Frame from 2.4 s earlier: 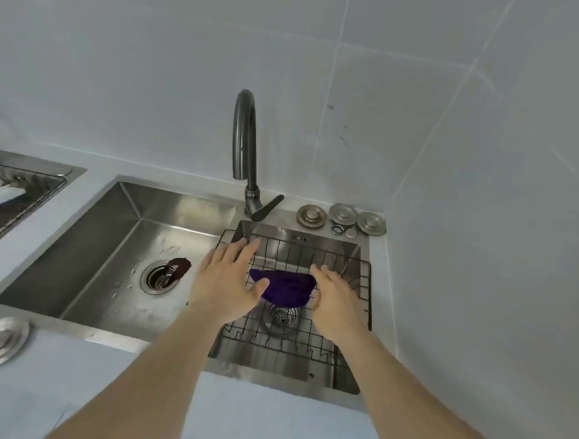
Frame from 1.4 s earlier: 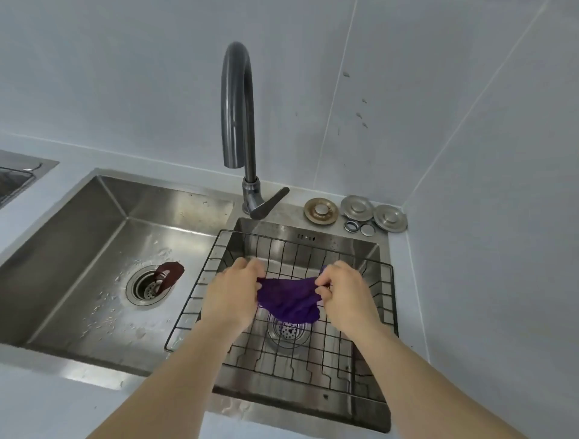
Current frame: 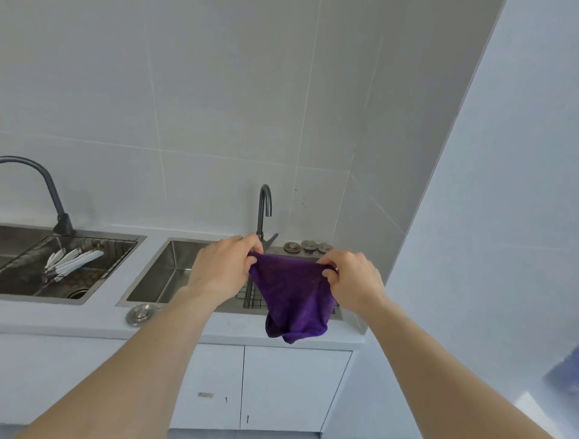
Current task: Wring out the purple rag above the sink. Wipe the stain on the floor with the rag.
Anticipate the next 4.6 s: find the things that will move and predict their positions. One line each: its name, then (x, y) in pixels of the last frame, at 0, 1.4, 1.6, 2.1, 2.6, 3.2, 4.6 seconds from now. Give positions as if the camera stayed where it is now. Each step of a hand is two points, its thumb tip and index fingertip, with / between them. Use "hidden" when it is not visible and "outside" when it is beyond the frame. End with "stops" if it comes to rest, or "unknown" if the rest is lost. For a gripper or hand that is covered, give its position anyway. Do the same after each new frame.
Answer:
purple rag: (293, 294) outside outside outside outside outside outside
left hand: (253, 253)/(259, 251) outside outside outside outside outside outside
right hand: (331, 270)/(317, 264) outside outside outside outside outside outside

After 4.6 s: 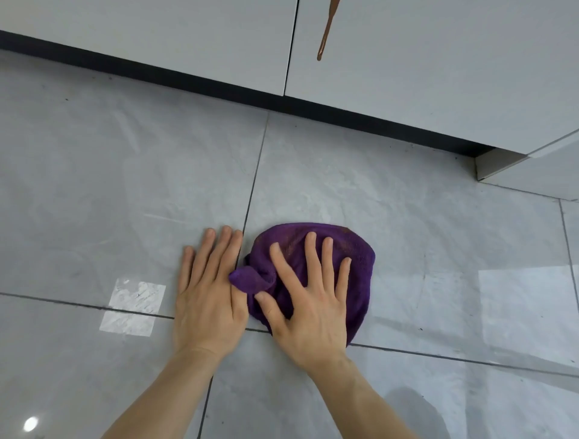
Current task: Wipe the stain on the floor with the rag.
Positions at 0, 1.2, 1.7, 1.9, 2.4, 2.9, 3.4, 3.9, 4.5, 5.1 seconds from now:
purple rag: (308, 276) (311, 335) (406, 264) (319, 272) (452, 312) (328, 318) (410, 317) (339, 341) (361, 370) (338, 417)
left hand: (238, 270)/(233, 233) (250, 271)/(233, 232) (251, 274)/(231, 233) (244, 274)/(231, 233) (240, 275)/(227, 234) (244, 276)/(230, 234) (244, 275)/(232, 234) (246, 274)/(233, 232) (341, 411)/(355, 327) outside
right hand: (264, 286)/(279, 244) (260, 349)/(267, 302) (369, 247)/(383, 221) (278, 266)/(291, 233) (417, 295)/(427, 265) (285, 333)/(293, 290) (362, 290)/(389, 264) (288, 360)/(297, 312) (346, 420)/(367, 331) outside

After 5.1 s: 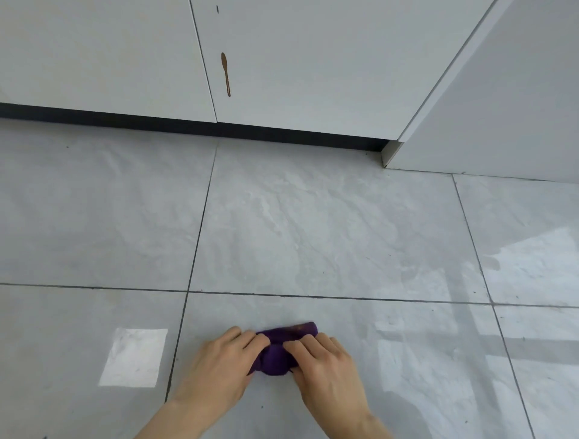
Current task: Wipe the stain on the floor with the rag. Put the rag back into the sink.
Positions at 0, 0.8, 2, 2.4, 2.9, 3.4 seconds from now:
purple rag: (280, 348) (301, 321) hidden hidden hidden hidden
left hand: (244, 407)/(262, 370) (264, 326)/(284, 309) unknown
right hand: (299, 380)/(290, 363) (330, 327)/(325, 315) unknown

